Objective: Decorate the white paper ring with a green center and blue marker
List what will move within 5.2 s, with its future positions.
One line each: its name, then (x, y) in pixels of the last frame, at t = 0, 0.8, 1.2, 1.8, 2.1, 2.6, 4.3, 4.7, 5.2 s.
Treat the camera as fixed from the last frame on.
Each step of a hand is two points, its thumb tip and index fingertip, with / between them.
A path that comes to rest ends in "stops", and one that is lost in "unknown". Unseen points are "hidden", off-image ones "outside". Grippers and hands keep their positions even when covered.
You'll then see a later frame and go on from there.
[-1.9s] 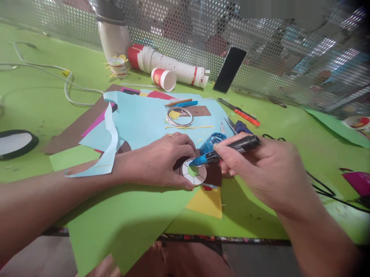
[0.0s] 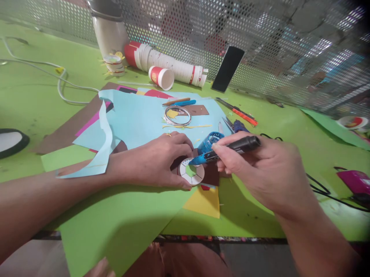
black marker with blue tip: (225, 151) (224, 151) (267, 145) (229, 152) (225, 154) (223, 155) (285, 128) (286, 120) (237, 128)
left hand: (190, 184)/(194, 164) (191, 184)/(196, 162) (191, 183)/(195, 165) (191, 184)/(193, 164) (191, 183)/(195, 163) (191, 184)/(195, 163) (191, 184)/(194, 165) (193, 189)/(181, 163) (185, 183)/(197, 159)
right hand: (214, 148)/(215, 158) (208, 150)/(219, 164) (271, 126)/(266, 153) (219, 150)/(219, 156) (215, 152)/(216, 159) (212, 153)/(216, 161) (286, 116)/(272, 127) (289, 103)/(290, 114) (231, 119)/(235, 128)

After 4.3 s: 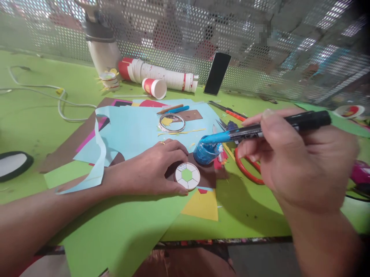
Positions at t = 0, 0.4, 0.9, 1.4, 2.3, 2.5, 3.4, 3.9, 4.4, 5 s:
black marker with blue tip: (263, 129) (267, 120) (227, 131) (224, 133) (268, 111) (265, 113) (220, 148) (207, 155) stops
left hand: (189, 189)/(191, 170) (191, 194)/(178, 169) (183, 188)/(193, 164) (185, 190)/(196, 165) (186, 190)/(196, 162) (186, 189)/(196, 166) (185, 195)/(186, 168) (187, 196)/(189, 164) (186, 193)/(187, 167) (186, 192)/(186, 168)
right hand: (262, 119)/(253, 129) (267, 105)/(269, 115) (220, 123)/(225, 131) (217, 130)/(218, 134) (276, 96)/(271, 110) (286, 94)/(271, 107) (214, 139)/(218, 146) (201, 151)/(205, 156) stops

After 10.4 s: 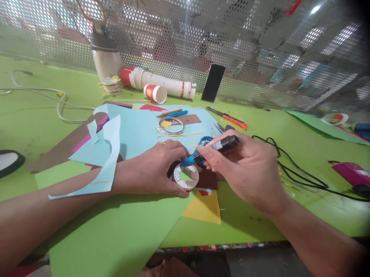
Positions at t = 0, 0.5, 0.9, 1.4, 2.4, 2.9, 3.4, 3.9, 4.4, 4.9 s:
black marker with blue tip: (209, 152) (209, 155) (209, 155) (217, 151) (212, 153) (211, 157) (213, 155) (258, 140) (253, 125) (223, 136)
right hand: (199, 149)/(209, 158) (197, 150)/(216, 164) (196, 150)/(217, 165) (205, 146)/(222, 161) (201, 148)/(221, 163) (198, 150)/(224, 171) (203, 147)/(226, 168) (250, 121)/(248, 136) (248, 111)/(248, 123) (216, 135)/(213, 144)

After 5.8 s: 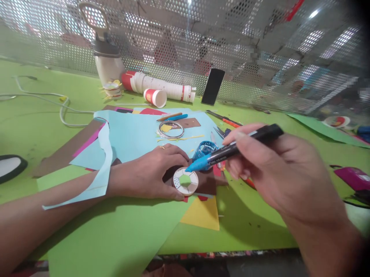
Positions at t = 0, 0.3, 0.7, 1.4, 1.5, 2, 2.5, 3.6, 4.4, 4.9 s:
black marker with blue tip: (233, 149) (212, 157) (207, 160) (207, 160) (208, 159) (206, 160) (206, 161) (211, 159) (209, 161) (207, 164)
right hand: (234, 139)/(227, 145) (208, 150)/(209, 159) (202, 156)/(203, 164) (203, 156)/(203, 163) (203, 154)/(204, 163) (202, 155)/(203, 164) (197, 157)/(206, 167) (203, 151)/(212, 166) (199, 154)/(209, 166) (192, 160)/(211, 173)

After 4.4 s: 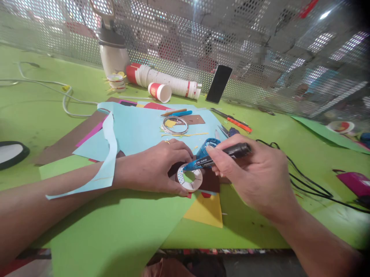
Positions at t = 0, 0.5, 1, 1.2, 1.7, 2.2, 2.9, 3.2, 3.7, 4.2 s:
black marker with blue tip: (216, 158) (215, 161) (228, 155) (240, 152) (221, 156) (219, 157) (218, 156) stops
right hand: (207, 150)/(216, 163) (200, 155)/(218, 170) (216, 149)/(229, 165) (230, 137)/(240, 161) (211, 149)/(219, 162) (210, 151)/(221, 164) (207, 150)/(219, 163) (210, 147)/(221, 164) (209, 144)/(225, 168) (210, 143)/(225, 167)

